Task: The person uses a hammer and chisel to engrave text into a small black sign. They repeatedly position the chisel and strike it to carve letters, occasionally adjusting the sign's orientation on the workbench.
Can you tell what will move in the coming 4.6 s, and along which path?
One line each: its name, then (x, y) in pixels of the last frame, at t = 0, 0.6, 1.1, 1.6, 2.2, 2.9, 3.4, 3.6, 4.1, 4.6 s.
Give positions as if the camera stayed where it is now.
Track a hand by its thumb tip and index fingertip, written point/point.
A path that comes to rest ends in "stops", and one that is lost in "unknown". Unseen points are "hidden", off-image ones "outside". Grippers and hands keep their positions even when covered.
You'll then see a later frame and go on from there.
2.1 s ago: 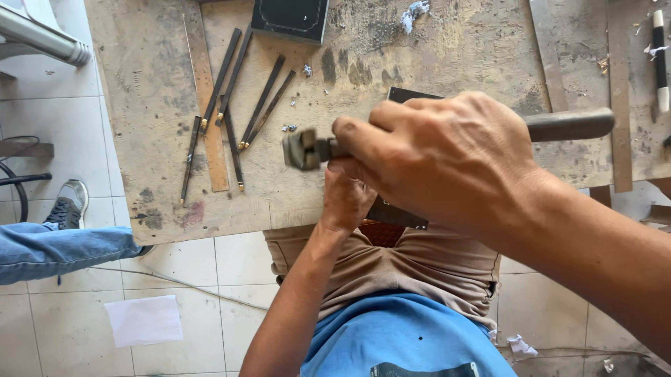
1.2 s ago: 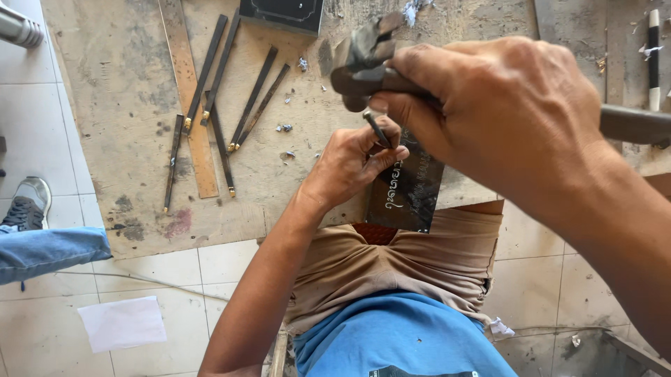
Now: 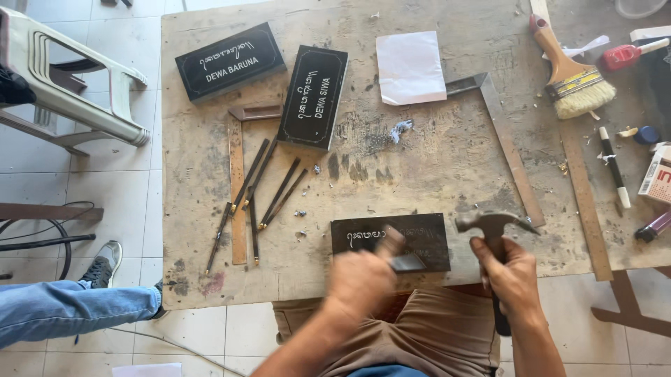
claw hammer with dark handle: (495, 257) (493, 249) (516, 249) (511, 238) (535, 276) (522, 286) (516, 262) (518, 250) (490, 186) (480, 170)
thin steel chisel: (398, 262) (339, 205) (438, 216) (444, 219) (461, 236) (414, 242) (410, 230) (407, 228) (406, 204) (401, 195)
left hand: (382, 267)/(378, 249) (362, 211)/(360, 205) (407, 215)/(412, 228) (420, 223)/(428, 231) (453, 243)/(459, 233) (441, 251)/(432, 256) (436, 231)/(427, 240) (432, 223)/(425, 234) (415, 196)/(413, 210) (406, 191)/(407, 203)
right hand: (474, 246)/(479, 255) (473, 236)/(485, 249) (503, 240)/(506, 240) (499, 223)/(503, 224) (532, 259)/(532, 257) (520, 270)/(516, 277) (512, 244)/(510, 260) (511, 232)/(507, 240) (471, 178)/(471, 164) (456, 164)/(458, 160)

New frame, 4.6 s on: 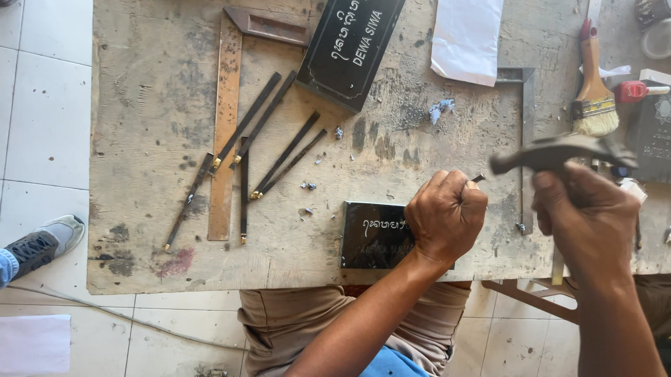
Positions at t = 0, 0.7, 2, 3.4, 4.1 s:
claw hammer with dark handle: (566, 191) (559, 255) (550, 282) (524, 172) (473, 166)
thin steel chisel: (456, 193) (452, 225) (460, 223) (425, 189) (398, 194)
left hand: (465, 191)/(461, 203) (492, 237)/(476, 245) (438, 219)/(433, 219) (423, 216)/(420, 193) (417, 210)/(404, 207)
right hand: (539, 175)/(537, 171) (551, 239)/(542, 259) (542, 275)/(531, 276) (510, 173)/(512, 166) (447, 176)/(473, 178)

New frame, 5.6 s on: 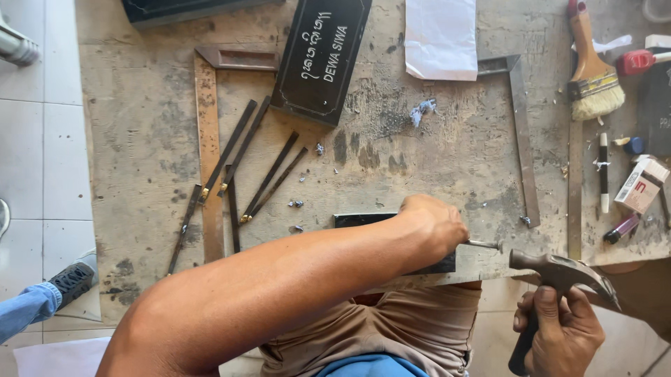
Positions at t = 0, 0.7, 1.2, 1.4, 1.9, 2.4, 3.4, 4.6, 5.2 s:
claw hammer with dark handle: (547, 298) (560, 272) (560, 230) (554, 209) (541, 177) (533, 225) (547, 241) (492, 197) (473, 223)
thin steel chisel: (472, 243) (474, 237) (466, 218) (460, 208) (446, 199) (432, 205) (403, 219) (396, 211) (372, 239)
left hand: (430, 225)/(434, 244) (439, 232)/(445, 247) (436, 217)/(437, 229) (426, 214)/(431, 220) (419, 225)/(422, 215) (393, 218)/(405, 201) (418, 235)/(407, 219) (411, 229)/(400, 218) (403, 238)/(390, 238)
right hand: (545, 284)/(542, 289) (550, 255)/(541, 268) (540, 223)/(538, 228) (535, 210)/(536, 202) (517, 181)/(518, 158) (525, 208)/(519, 203) (514, 255)/(519, 224) (460, 209)/(472, 184) (436, 231)/(438, 195)

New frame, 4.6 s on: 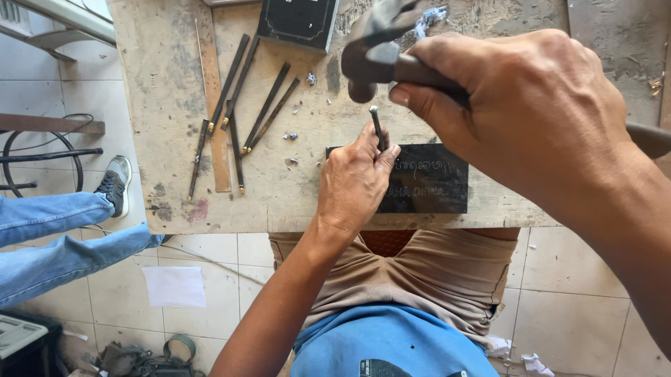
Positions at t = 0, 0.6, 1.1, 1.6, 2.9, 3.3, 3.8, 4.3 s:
claw hammer with dark handle: (446, 82) (413, 111) (425, 169) (415, 189) (414, 150) (471, 85) (540, 175) (539, 175)
thin steel chisel: (379, 130) (342, 155) (355, 171) hidden (374, 156) (391, 127) (335, 131) (418, 148)
left hand: (396, 150)/(384, 138) (376, 154)/(362, 154) (380, 171)/(368, 164) (377, 181)/(368, 164) (390, 167)/(387, 153) (390, 155)/(388, 141) (368, 168)/(381, 154) (414, 164)/(418, 147)
right hand: (400, 97)/(427, 70) (364, 120)/(378, 85) (373, 185)/(389, 142) (366, 199)/(377, 167) (368, 166)/(387, 123) (444, 101)/(458, 72) (522, 156)/(522, 169) (520, 163)/(523, 157)

